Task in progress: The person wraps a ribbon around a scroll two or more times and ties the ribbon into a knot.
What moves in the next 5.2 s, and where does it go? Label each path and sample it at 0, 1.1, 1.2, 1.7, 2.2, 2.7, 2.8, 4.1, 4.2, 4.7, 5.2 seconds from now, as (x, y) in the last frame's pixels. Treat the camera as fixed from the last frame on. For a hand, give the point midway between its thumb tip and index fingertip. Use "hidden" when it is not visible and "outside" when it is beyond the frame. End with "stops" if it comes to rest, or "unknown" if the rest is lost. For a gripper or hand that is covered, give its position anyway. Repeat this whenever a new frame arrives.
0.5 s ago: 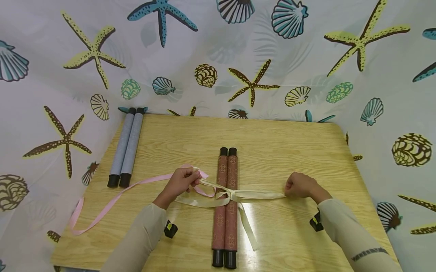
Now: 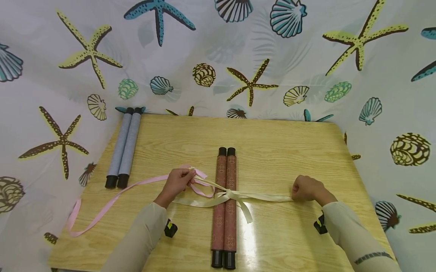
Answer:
red-brown patterned double scroll: (225, 206) (225, 206) (225, 206) (225, 206) (225, 206) (228, 201) (230, 202) (295, 163) stops
cream ribbon: (230, 194) (231, 189) (231, 189) (231, 189) (231, 189) (234, 188) (235, 187) (298, 152) stops
left hand: (198, 174) (201, 165) (202, 164) (206, 182) (218, 217) (223, 216) (224, 216) (286, 177) stops
right hand: (296, 194) (290, 175) (288, 174) (270, 188) (239, 219) (236, 219) (238, 219) (301, 178) (303, 178) (300, 172) (300, 172)

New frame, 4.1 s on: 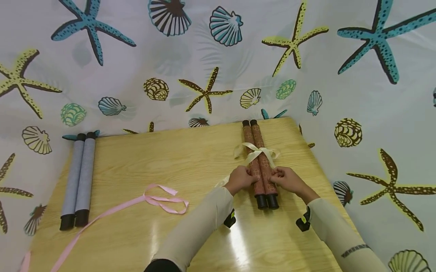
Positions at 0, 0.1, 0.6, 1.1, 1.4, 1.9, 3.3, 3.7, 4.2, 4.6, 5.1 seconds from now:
pink ribbon: (123, 206) (123, 206) (123, 206) (123, 206) (123, 206) (123, 206) (123, 206) (115, 211) (117, 210) (128, 204) (141, 199)
left hand: (254, 177) (255, 176) (255, 174) (255, 176) (249, 178) (224, 183) (88, 233) (74, 243) (78, 244) stops
right hand: (268, 175) (269, 175) (267, 169) (267, 169) (267, 167) (244, 169) (184, 181) (166, 184) (166, 187) (184, 187) (209, 198)

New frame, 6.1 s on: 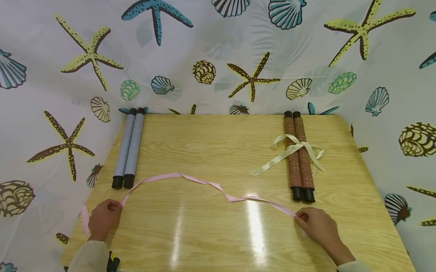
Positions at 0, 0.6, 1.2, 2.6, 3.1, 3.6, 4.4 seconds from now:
pink ribbon: (194, 179) (203, 197) (206, 204) (208, 207) (207, 207) (207, 207) (210, 205)
light blue double scroll: (129, 146) (129, 146) (129, 146) (131, 143) (133, 145) (147, 147) (192, 181)
left hand: (126, 202) (125, 200) (127, 195) (138, 151) (142, 152) (155, 155) (194, 184)
right hand: (293, 215) (314, 219) (320, 218) stops

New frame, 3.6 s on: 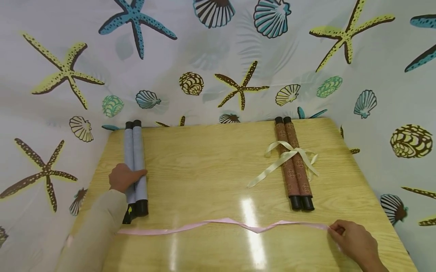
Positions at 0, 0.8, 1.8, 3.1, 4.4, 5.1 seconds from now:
pink ribbon: (204, 223) (207, 221) (217, 221) (216, 226) (215, 214) (217, 216)
light blue double scroll: (135, 166) (187, 201) (201, 217) stops
left hand: (145, 173) (189, 203) (199, 217) (155, 179) (176, 147) (197, 145)
right hand: (324, 226) (324, 226) (324, 225) (317, 202) (274, 133) (232, 137)

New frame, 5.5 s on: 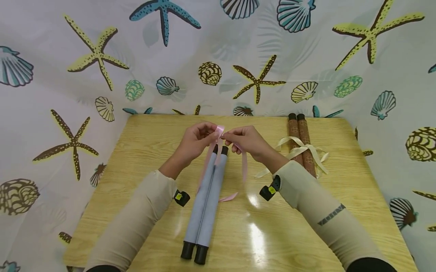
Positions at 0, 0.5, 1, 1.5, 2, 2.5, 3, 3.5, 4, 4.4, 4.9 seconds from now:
pink ribbon: (219, 140) (222, 139) (221, 138) (218, 143) (219, 143) (216, 148) (210, 159) (209, 171) (208, 189) (206, 192) (207, 193)
left hand: (220, 133) (219, 139) (217, 135) (217, 138) (218, 142) (191, 140) (165, 141) (154, 146) (135, 156) (129, 161) (129, 163)
right hand: (226, 137) (222, 131) (224, 135) (224, 142) (224, 143) (240, 147) (264, 162) (284, 179) (301, 198) (303, 205) (304, 222)

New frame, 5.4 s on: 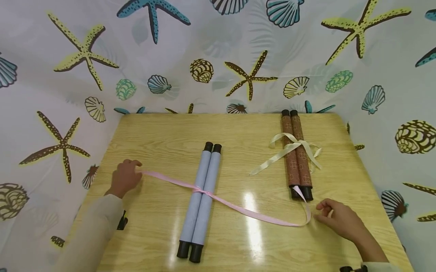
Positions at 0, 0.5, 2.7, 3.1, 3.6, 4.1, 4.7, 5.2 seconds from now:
left hand: (148, 167) (189, 182) (186, 178) (185, 178) (186, 180) (193, 172) (199, 163) (175, 162)

